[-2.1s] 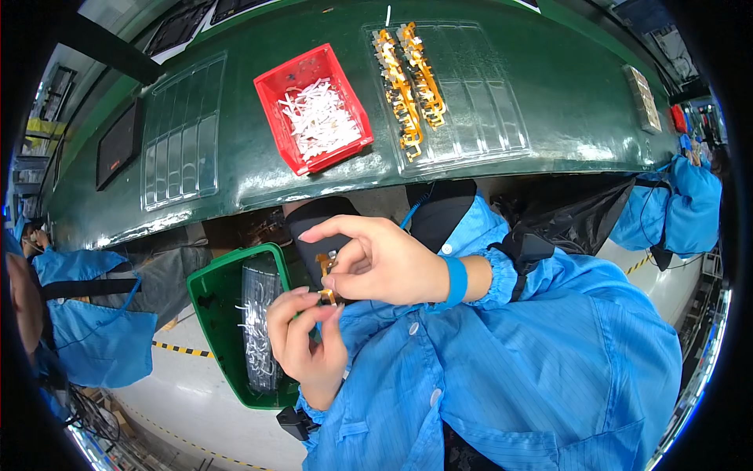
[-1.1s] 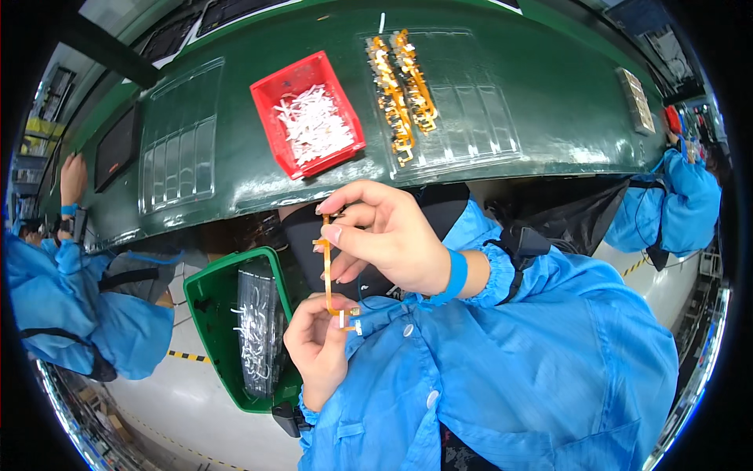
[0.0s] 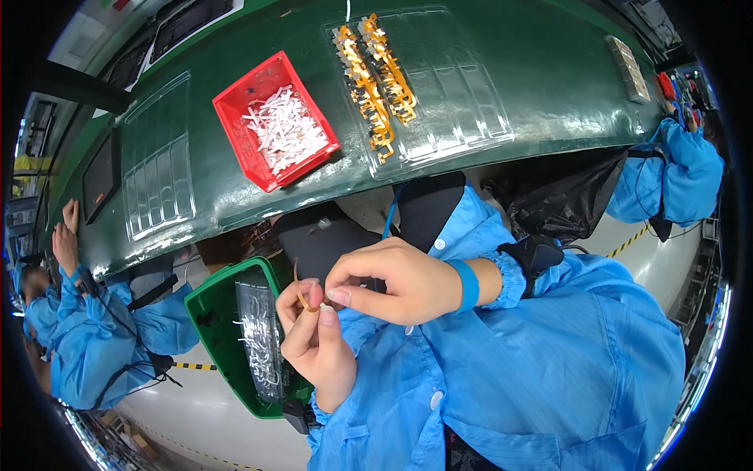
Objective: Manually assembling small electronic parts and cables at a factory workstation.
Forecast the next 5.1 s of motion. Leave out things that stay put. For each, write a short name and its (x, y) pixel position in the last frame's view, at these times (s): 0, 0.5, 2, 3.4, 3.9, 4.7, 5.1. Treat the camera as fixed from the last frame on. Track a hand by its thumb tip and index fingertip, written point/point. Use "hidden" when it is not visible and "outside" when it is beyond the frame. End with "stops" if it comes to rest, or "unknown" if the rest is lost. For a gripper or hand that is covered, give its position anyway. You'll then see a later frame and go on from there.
orange flex cable: (301, 294) (324, 286) (322, 303) (327, 297) (319, 297) (318, 307) (334, 313)
left hand: (325, 311)/(321, 282) (335, 320)/(325, 318) (240, 362)/(237, 360) (361, 333)/(347, 332) (364, 336)/(350, 339) (339, 336)/(326, 335) (324, 344)/(311, 343)
right hand: (341, 302)/(331, 294) (352, 319)/(349, 309) (355, 330)/(340, 321) (364, 338)/(350, 330) (362, 343)/(354, 331) (359, 334)/(351, 323) (355, 311)/(343, 307)

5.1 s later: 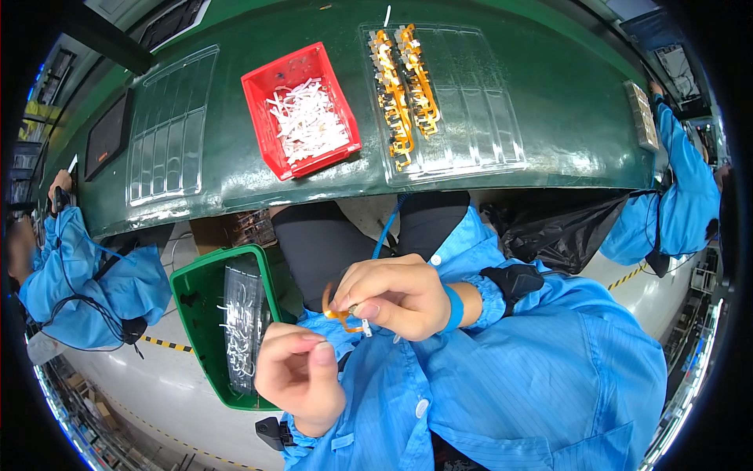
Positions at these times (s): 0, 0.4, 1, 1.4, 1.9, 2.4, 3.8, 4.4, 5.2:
orange flex cable: (333, 311) (325, 303) (348, 298) (349, 302) (352, 303) (354, 309) (343, 234) (311, 233) (176, 128)
left hand: (319, 341)/(305, 338) (349, 332)/(333, 326) (356, 334)/(339, 334) (358, 335)/(339, 336) (361, 338)/(342, 339) (367, 341)/(346, 347) (325, 251)/(330, 237) (287, 249)/(277, 243) (167, 126)/(165, 122)
right hand: (355, 312)/(343, 307) (358, 336)/(345, 319) (365, 350)/(357, 333) (363, 347)/(360, 332) (366, 350)/(363, 337) (369, 356)/(369, 346) (355, 291)/(353, 279) (334, 279)/(322, 267) (348, 261)/(348, 252)

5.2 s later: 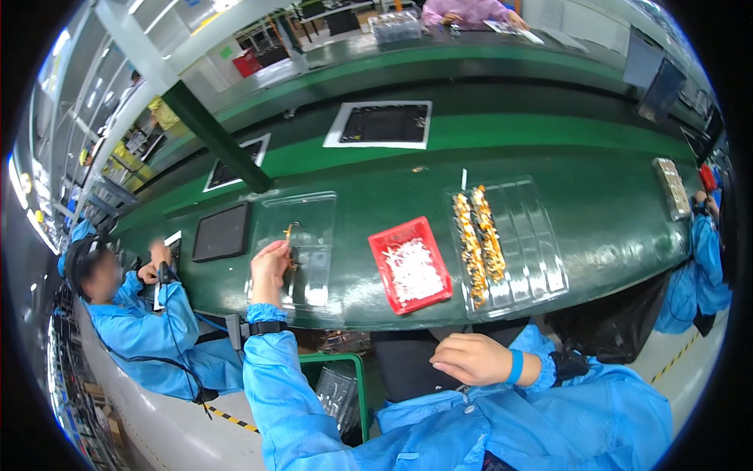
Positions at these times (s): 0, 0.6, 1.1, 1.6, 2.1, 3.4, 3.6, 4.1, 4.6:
orange flex cable: (289, 244) (279, 232) (310, 235) stops
left hand: (286, 243)/(283, 238) (277, 242)/(273, 244) (348, 294)/(345, 287) (494, 278)/(492, 264) (487, 270)/(485, 266) (480, 233)/(466, 239) (480, 235)/(465, 240) (477, 231)/(468, 241) (475, 231)/(469, 236)
right hand: (439, 367)/(440, 362) (480, 339)/(474, 338) (501, 294)/(497, 269) (502, 299)/(512, 268) (503, 297)/(512, 271) (502, 296)/(510, 280) (502, 295)/(507, 274) (503, 292)/(503, 268) (498, 294)/(498, 263)

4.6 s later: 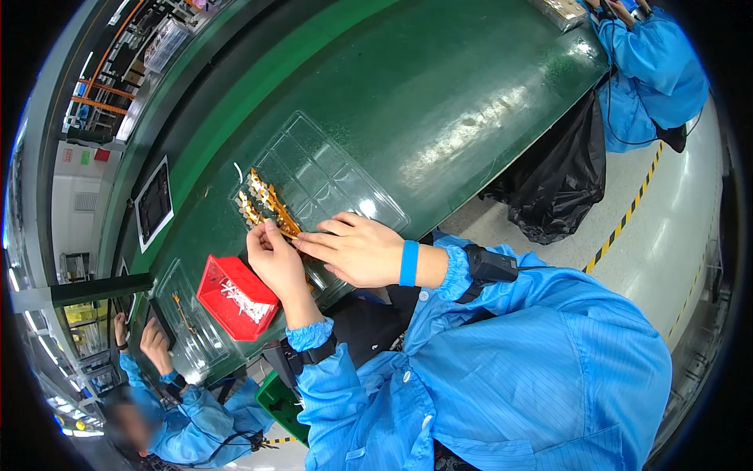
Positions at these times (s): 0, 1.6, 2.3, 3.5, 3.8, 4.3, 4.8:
orange flex cable: (275, 224) (304, 380) (330, 383) (305, 388) (290, 402) (296, 420) (298, 413)
left hand: (270, 222)/(273, 226) (311, 396)/(288, 386) (325, 382)/(332, 377) (314, 398)/(310, 404) (313, 438)/(305, 438) (305, 419)/(298, 426) (308, 415)/(303, 419)
right hand: (330, 268)/(303, 244) (307, 369)/(297, 368) (326, 382)/(334, 373) (298, 381)/(307, 384) (284, 394)/(295, 397) (286, 417)/(297, 417) (287, 413)/(297, 412)

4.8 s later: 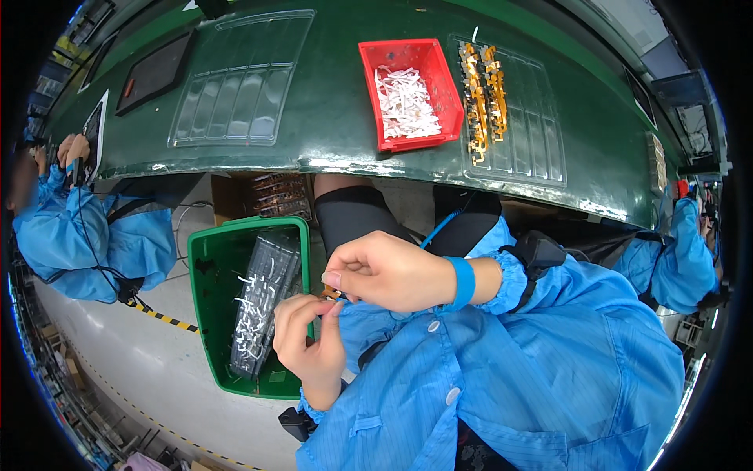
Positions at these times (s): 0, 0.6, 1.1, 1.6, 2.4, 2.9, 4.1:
orange flex cable: (329, 293) (333, 295) (336, 302) (326, 305) (351, 318) (346, 301) (357, 304)
left hand: (333, 303)/(325, 307) (337, 304)/(327, 309) (333, 304)/(324, 311) (254, 328)/(243, 323) (345, 324)/(340, 320) (345, 307)/(337, 294) (326, 309)/(326, 280)
right hand: (327, 282)/(332, 290) (333, 286)/(339, 297) (338, 292)/(340, 294) (338, 295)/(339, 306) (360, 320)/(360, 322) (361, 310)/(349, 302) (393, 299)/(386, 297)

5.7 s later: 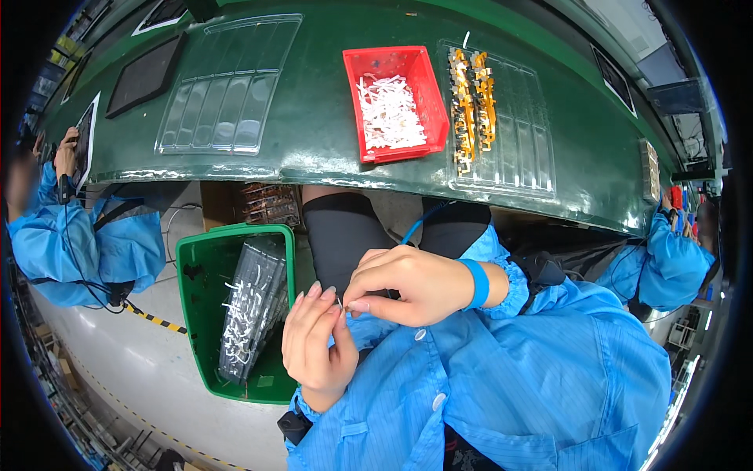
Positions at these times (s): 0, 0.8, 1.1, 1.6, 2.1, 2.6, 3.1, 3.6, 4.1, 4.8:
orange flex cable: (345, 306) (326, 301) (331, 307) (341, 299) (346, 309) (342, 289) (344, 302) (354, 250) (324, 236) (219, 3)
left hand: (337, 309)/(334, 306) (263, 358)/(252, 355) (325, 323)/(329, 310) (339, 310)/(340, 304) (336, 312)/(339, 308) (332, 312)/(327, 300) (342, 310)/(341, 301) (241, 336)/(239, 344) (291, 290)/(288, 250) (210, 10)/(217, 11)
right hand: (361, 311)/(352, 308) (349, 303)/(344, 305) (357, 306)/(349, 306) (358, 312)/(363, 308) (364, 316)/(365, 314) (362, 303)/(357, 299) (382, 313)/(379, 302) (369, 268)/(351, 272) (335, 245)/(325, 238) (376, 161)/(368, 149)

